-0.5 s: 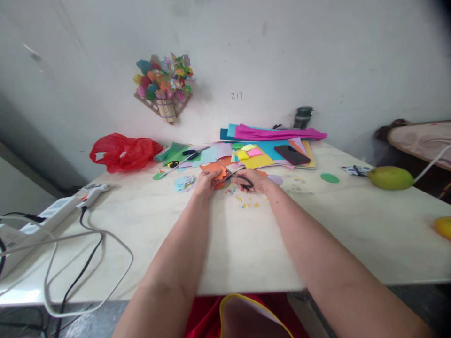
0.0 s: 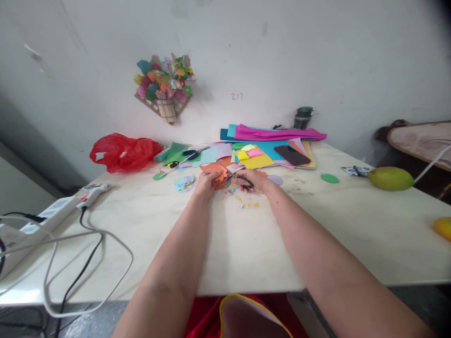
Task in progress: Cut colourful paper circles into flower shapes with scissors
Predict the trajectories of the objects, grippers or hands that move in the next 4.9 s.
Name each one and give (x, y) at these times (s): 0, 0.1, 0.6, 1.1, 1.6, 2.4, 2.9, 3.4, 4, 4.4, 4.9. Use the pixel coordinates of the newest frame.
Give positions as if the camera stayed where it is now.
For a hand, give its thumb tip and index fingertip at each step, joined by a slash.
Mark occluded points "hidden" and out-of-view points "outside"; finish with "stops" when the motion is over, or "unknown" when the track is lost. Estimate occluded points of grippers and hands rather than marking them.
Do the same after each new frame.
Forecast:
black-handled scissors: (237, 177) (238, 177) (238, 174) (238, 172) (241, 164) (238, 165) (235, 175) (235, 175) (235, 175) (235, 175) (238, 166)
right hand: (229, 182)/(237, 184) (230, 182)/(237, 184) (231, 178)/(238, 180) (231, 180)/(236, 180) (233, 172)/(238, 166) (228, 174)/(233, 170) (225, 179)/(235, 183) (225, 178)/(235, 183) (226, 179)/(235, 182) (226, 181)/(236, 182) (229, 175)/(235, 170)

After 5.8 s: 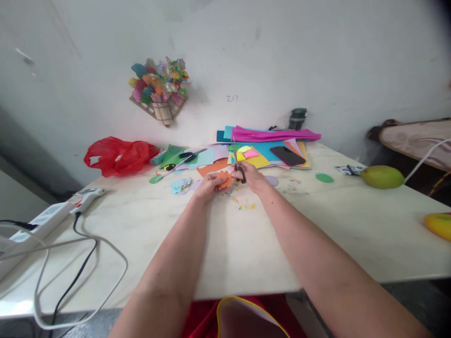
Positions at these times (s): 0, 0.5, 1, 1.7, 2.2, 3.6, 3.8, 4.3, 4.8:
black-handled scissors: (237, 164) (235, 166) (234, 171) (232, 175) stops
left hand: (229, 179)/(226, 180) (225, 174)/(220, 176) (225, 170)/(219, 175) (222, 172)/(218, 172) stops
right hand: (228, 173)/(234, 167) (226, 175)/(232, 169) (227, 177)/(229, 178) (223, 177)/(232, 184) stops

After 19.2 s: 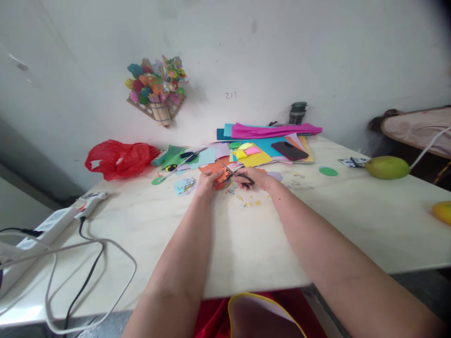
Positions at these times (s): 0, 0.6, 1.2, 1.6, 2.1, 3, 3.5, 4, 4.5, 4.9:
orange paper piece: (221, 176) (220, 176) (219, 175) (219, 174) (218, 172) (219, 171) (221, 172) (214, 163) (219, 168) (221, 168)
left hand: (226, 170)/(221, 173) (225, 170)/(221, 172) (223, 170)/(219, 172) (222, 170)/(219, 170) (223, 166)/(220, 170) (223, 165)/(220, 172) (224, 166)/(223, 171) (215, 161)/(215, 166) (222, 166)/(217, 160) (225, 166)/(216, 170)
right hand: (230, 182)/(236, 182) (230, 180)/(236, 182) (230, 182)/(237, 182) (229, 182)/(236, 183) (230, 179)/(239, 181) (230, 180)/(238, 183) (231, 176)/(235, 174) (233, 174)/(238, 172) (237, 180)/(236, 178) (236, 184)/(234, 182)

